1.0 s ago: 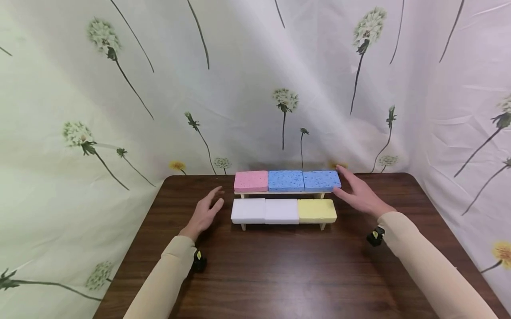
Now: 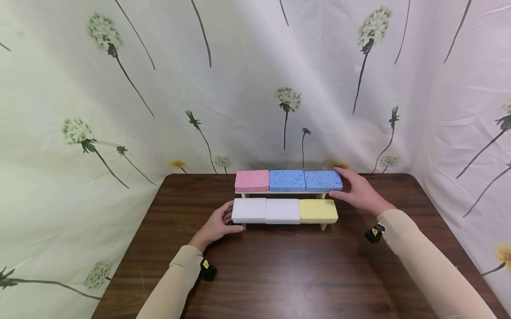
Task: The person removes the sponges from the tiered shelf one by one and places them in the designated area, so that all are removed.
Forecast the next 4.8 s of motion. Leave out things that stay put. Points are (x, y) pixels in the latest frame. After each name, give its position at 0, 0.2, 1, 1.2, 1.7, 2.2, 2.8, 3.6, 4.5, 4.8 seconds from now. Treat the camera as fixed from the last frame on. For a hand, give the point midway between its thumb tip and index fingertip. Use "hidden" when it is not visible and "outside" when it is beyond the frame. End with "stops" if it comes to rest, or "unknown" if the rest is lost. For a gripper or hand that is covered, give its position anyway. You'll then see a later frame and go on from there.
blue sponge: (323, 181) (323, 180) (327, 181) (330, 180) (340, 180) (347, 181) (348, 188) (341, 198) stops
right hand: (321, 180) (322, 180) (326, 180) (330, 180) (340, 180) (346, 180) (348, 189) (340, 196) stops

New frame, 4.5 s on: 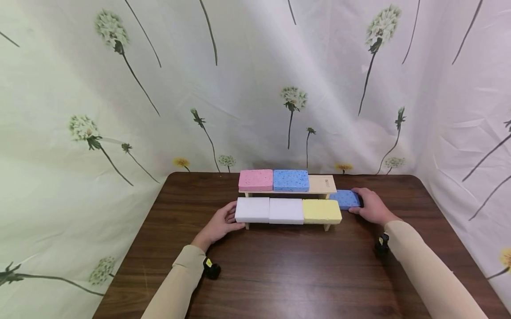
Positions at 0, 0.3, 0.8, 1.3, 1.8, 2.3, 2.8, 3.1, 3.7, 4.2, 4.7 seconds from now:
right hand: (340, 198) (340, 198) (339, 197) (339, 189) (330, 180) (312, 180) (299, 180) (295, 180) stops

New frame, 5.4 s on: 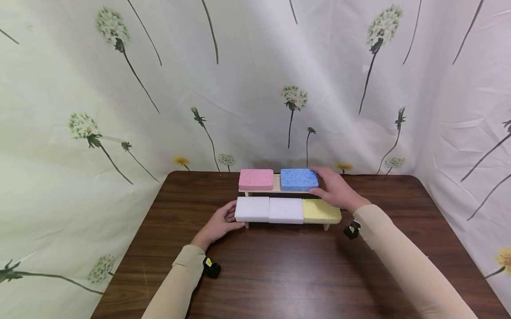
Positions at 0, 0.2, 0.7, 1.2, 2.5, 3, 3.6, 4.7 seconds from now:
blue sponge: (299, 179) (301, 179) (306, 179) (313, 178) (331, 179) (336, 179) (343, 180) (354, 181)

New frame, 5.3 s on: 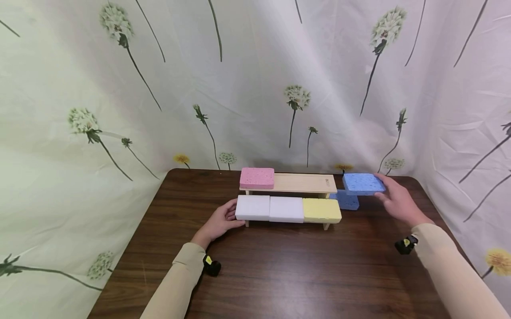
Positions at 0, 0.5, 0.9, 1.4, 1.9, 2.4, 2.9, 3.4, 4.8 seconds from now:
blue sponge: (364, 183) (369, 187) (372, 190) (376, 192) (377, 197) stops
right hand: (364, 183) (370, 186) (373, 188) (377, 191) (378, 195) (378, 199) (377, 200) (377, 200) (356, 184)

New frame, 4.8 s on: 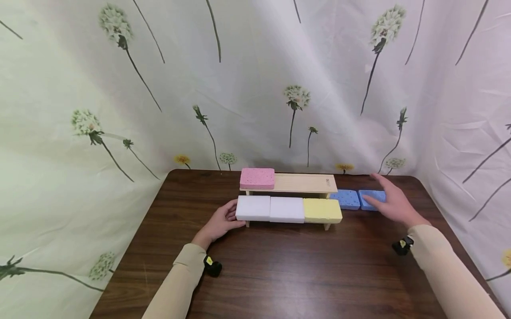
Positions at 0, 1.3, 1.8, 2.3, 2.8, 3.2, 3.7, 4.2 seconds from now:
right hand: (357, 184) (297, 176) (278, 179) (268, 178) (261, 177) (258, 178) (259, 178) (264, 180)

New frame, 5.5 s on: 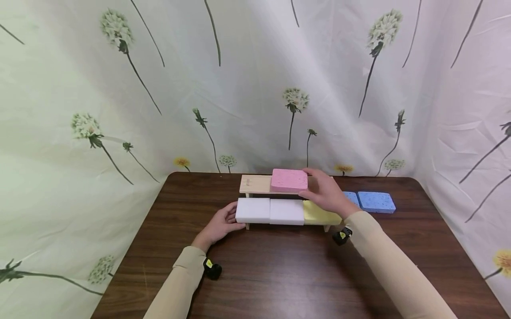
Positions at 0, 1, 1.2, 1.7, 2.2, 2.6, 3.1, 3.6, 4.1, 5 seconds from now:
pink sponge: (289, 181) (311, 182) (314, 184) (323, 184) (330, 186) (336, 188) (342, 189) (349, 192) (358, 195) (369, 207)
right hand: (291, 181) (312, 184) (315, 185) (323, 186) (331, 187) (337, 189) (344, 192) (351, 194) (359, 197) (370, 209)

